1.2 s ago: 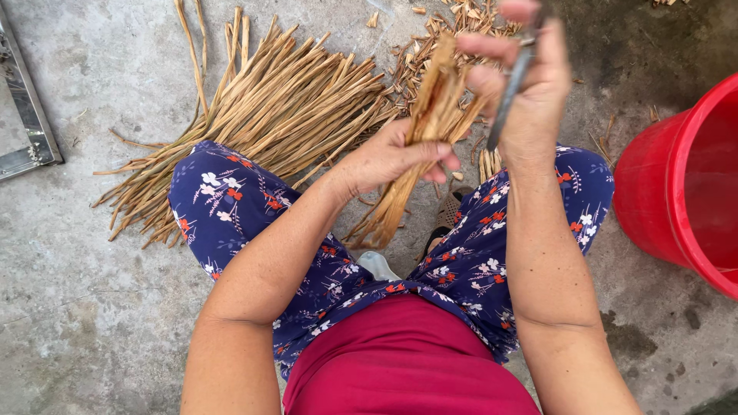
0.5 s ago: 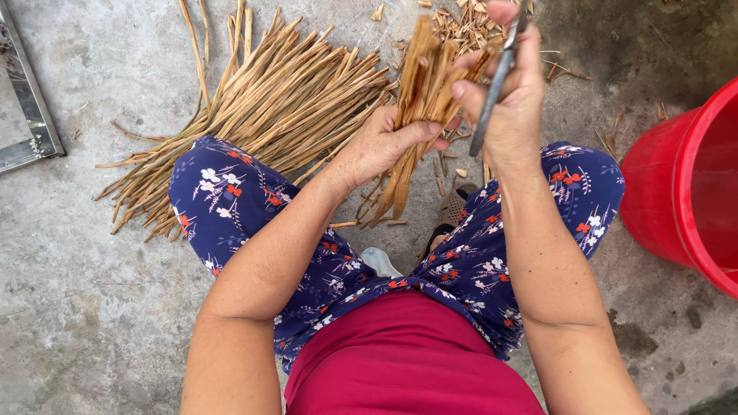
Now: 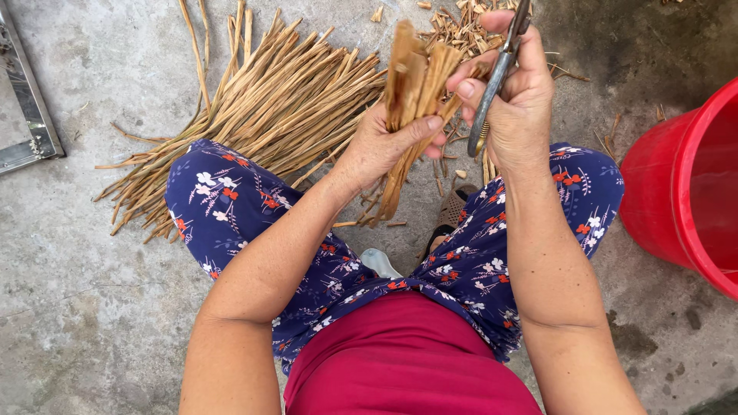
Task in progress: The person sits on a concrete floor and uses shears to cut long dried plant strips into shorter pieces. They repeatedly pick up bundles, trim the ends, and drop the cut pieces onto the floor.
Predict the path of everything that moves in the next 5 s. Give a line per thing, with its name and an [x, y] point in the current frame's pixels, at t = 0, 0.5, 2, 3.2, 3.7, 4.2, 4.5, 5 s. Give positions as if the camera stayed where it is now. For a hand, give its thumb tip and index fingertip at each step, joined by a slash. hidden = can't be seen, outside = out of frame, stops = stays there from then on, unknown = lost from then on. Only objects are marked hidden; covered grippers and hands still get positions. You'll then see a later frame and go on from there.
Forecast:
metal shears: [504, 63] [453, 88] [449, 142] [430, 112] [432, 116] [440, 112] [468, 140] [428, 120]
bundle of dried plant strips: [413, 113] [382, 95] [375, 102] [384, 110] [387, 112] [393, 110] [387, 109] [381, 106]
left hand: [431, 118]/[440, 112] [404, 87]/[404, 74] [388, 91]/[401, 87] [409, 107]/[411, 96] [414, 111]/[416, 101] [419, 114]/[422, 105] [410, 108]/[412, 88] [404, 105]/[409, 99]
right hand: [460, 77]/[498, 22] [416, 119]/[457, 63] [412, 152]/[436, 112] [395, 147]/[431, 98] [393, 153]/[432, 102] [406, 144]/[430, 110] [411, 147]/[441, 114] [398, 151]/[421, 111]

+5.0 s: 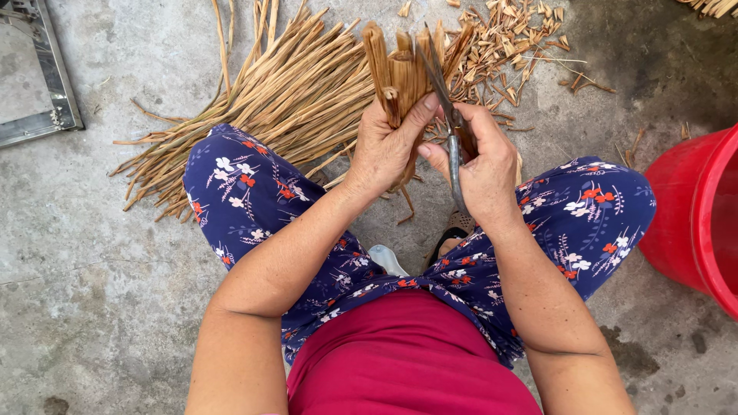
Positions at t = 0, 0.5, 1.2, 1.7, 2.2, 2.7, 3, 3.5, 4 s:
metal shears: [452, 119] [454, 121] [455, 117] [457, 117] [454, 114] [486, 115] [454, 136] [509, 116] [510, 97]
bundle of dried plant strips: [406, 101] [398, 103] [387, 99] [395, 101] [402, 105] [408, 105] [409, 102] [419, 105] [444, 112]
left hand: [430, 102]/[434, 96] [413, 84]/[429, 71] [425, 99]/[419, 80] [422, 97]/[426, 84] [433, 110]/[433, 96] [434, 107]/[439, 96] [428, 100]/[443, 78] [437, 112]/[444, 111] [457, 139]/[454, 90]
right hand: [418, 148]/[446, 109] [424, 150]/[437, 121] [417, 149]/[456, 92] [419, 146]/[449, 98] [413, 143]/[453, 97] [445, 131]/[469, 108] [418, 160]/[443, 120] [456, 126]/[486, 99] [460, 110]/[494, 76]

